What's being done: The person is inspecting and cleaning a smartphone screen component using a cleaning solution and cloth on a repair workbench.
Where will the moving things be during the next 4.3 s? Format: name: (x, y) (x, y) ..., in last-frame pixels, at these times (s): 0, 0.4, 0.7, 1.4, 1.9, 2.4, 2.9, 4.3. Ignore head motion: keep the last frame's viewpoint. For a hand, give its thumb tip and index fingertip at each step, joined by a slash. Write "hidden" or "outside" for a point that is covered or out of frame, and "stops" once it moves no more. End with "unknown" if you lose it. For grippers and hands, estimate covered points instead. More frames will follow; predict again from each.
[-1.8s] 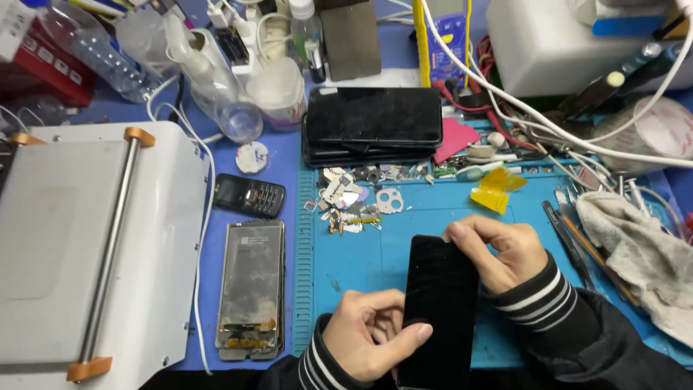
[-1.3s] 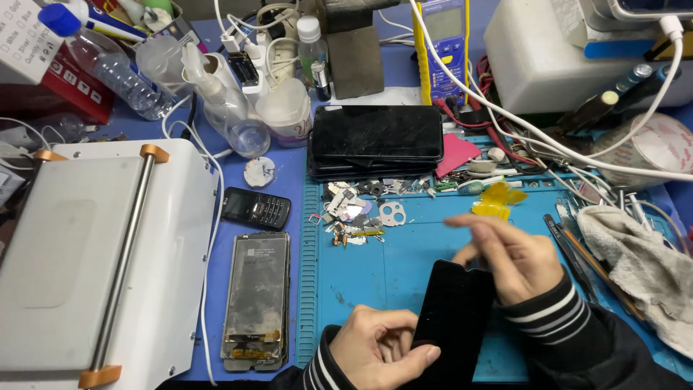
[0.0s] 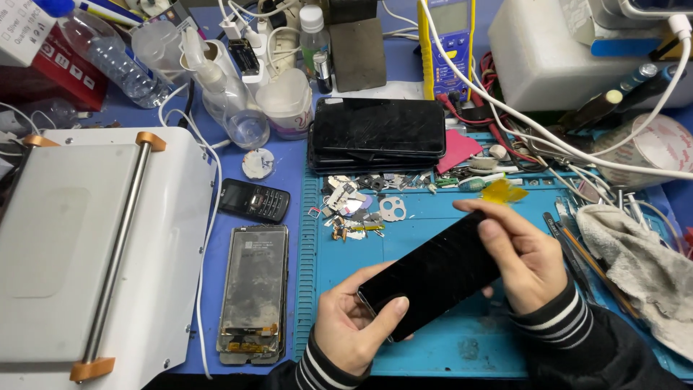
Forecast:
black smartphone screen panel: (431, 276) (430, 262) (428, 259) (411, 250) (417, 259) (421, 260) (447, 289) (434, 266)
left hand: (404, 308)/(401, 264) (392, 296)/(386, 262) (386, 291)/(378, 254) (377, 286)/(367, 255) (381, 293)/(372, 261) (386, 289)/(378, 257) (410, 309)/(408, 276) (400, 294)/(394, 262)
right hand: (481, 233)/(461, 206) (485, 240)/(476, 228) (512, 223)/(473, 234) (536, 259)/(534, 243) outside (577, 373)/(558, 342) (468, 292)/(474, 226) (508, 232)/(499, 183)

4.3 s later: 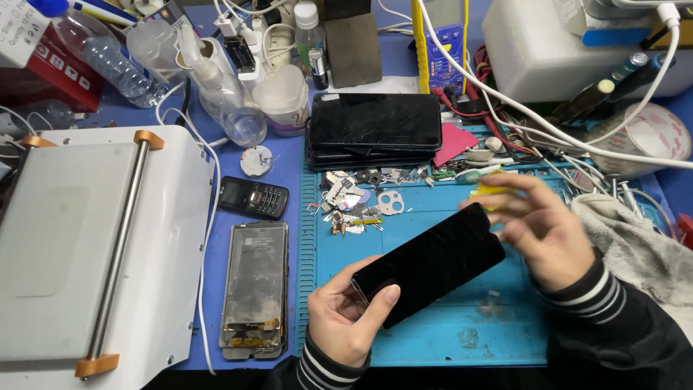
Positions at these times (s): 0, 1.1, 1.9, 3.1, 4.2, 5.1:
black smartphone screen panel: (429, 265) (440, 290) (427, 268) (409, 255) (422, 266) (422, 257)
left hand: (395, 295)/(389, 263) (405, 306)/(408, 277) (389, 291)/(388, 256) (367, 282)/(365, 259) (391, 292)/(386, 262) (390, 295)/(380, 261)
right hand: (500, 230)/(490, 182) (477, 241)/(470, 238) (479, 256)/(473, 247) (508, 220)/(544, 253) (479, 250)/(468, 240) (498, 219)/(480, 228)

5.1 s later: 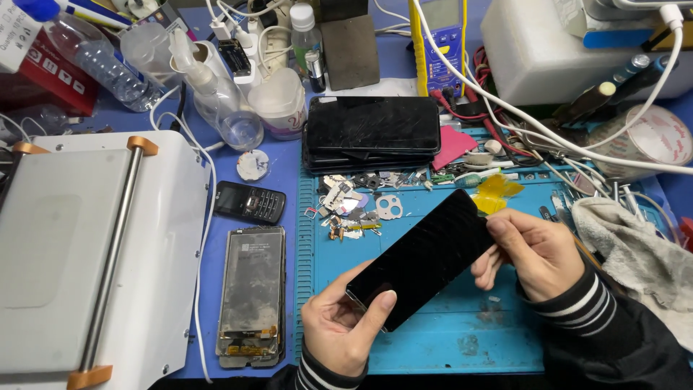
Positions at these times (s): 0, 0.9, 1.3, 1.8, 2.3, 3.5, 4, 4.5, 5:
black smartphone screen panel: (421, 261) (422, 252) (425, 265) (435, 256) (438, 259) (431, 269) (435, 278) (439, 282) (431, 266)
left hand: (390, 299)/(379, 265) (378, 289)/(377, 257) (383, 300)/(389, 277) (370, 296)/(374, 282) (364, 293)/(353, 262) (387, 330)/(416, 310) (389, 299)/(371, 250) (406, 308)/(396, 260) (401, 309)/(386, 255)
right hand: (498, 222)/(480, 232) (502, 229)/(486, 219) (532, 215)/(502, 216) (505, 232)/(506, 209) (504, 230)/(507, 214) (506, 227)/(475, 206) (490, 238)/(475, 214) (487, 242)/(474, 220) (456, 300)/(442, 268)

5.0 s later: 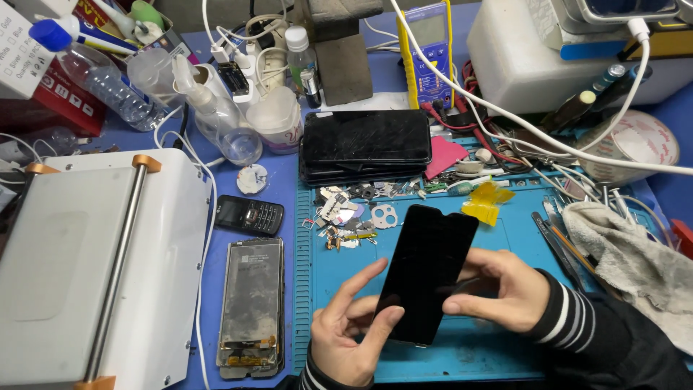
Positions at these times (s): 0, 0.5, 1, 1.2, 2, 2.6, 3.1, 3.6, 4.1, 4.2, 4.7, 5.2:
black smartphone screen panel: (426, 274) (425, 297) (434, 295) (440, 310) (430, 307) (430, 308) (430, 310) (431, 310) (429, 303) (426, 305) (431, 308) (424, 304)
left hand: (397, 317)/(382, 264) (420, 346)/(415, 316) (403, 320)/(402, 306) (416, 336)/(414, 313) (397, 319)/(403, 309) (399, 323)/(404, 312) (400, 324)/(405, 312) (396, 324)/(406, 312) (398, 322)/(400, 304) (398, 322)/(397, 303) (407, 323)/(407, 305) (404, 321)/(402, 307)
right hand: (452, 308)/(437, 276) (461, 290)/(443, 271) (466, 274)/(458, 282) (461, 290)/(457, 294) (458, 298)/(461, 307) (481, 299)/(479, 304) (469, 302)/(470, 308) (430, 311)/(435, 314) (517, 280)/(511, 277) (531, 266)/(528, 260) (492, 297)/(484, 288) (441, 297)/(430, 285)

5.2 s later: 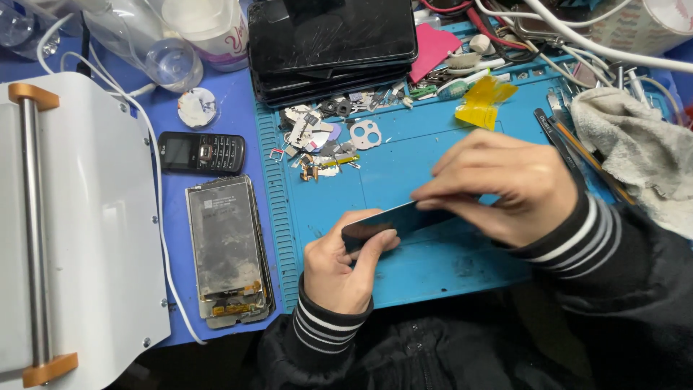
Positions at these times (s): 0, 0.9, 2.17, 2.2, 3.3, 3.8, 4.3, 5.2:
left hand: (391, 237)/(388, 223) (392, 238)/(386, 228) (392, 236)/(387, 224) (392, 236)/(387, 225) (387, 245)/(385, 231) (387, 242)/(385, 235) (386, 243)/(358, 185) (398, 240)/(375, 193)
right hand: (434, 208)/(422, 197) (519, 143)/(506, 142) (524, 166)/(508, 157) (517, 171)/(502, 159) (485, 206)/(473, 185) (468, 204)/(453, 193) (489, 160)/(474, 145) (481, 197)/(474, 193)

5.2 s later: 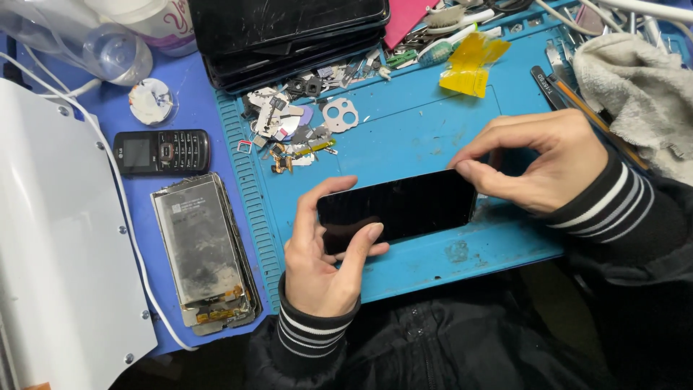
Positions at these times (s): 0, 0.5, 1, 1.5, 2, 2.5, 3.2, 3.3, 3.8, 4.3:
right hand: (468, 170)/(460, 166) (466, 171)/(458, 167) (458, 173)/(450, 169) (469, 172)/(461, 167) (455, 173)/(449, 166) (463, 174)/(456, 165) (453, 176)/(448, 168) (467, 171)/(458, 166) (475, 174)/(468, 172) (467, 170)/(452, 165)

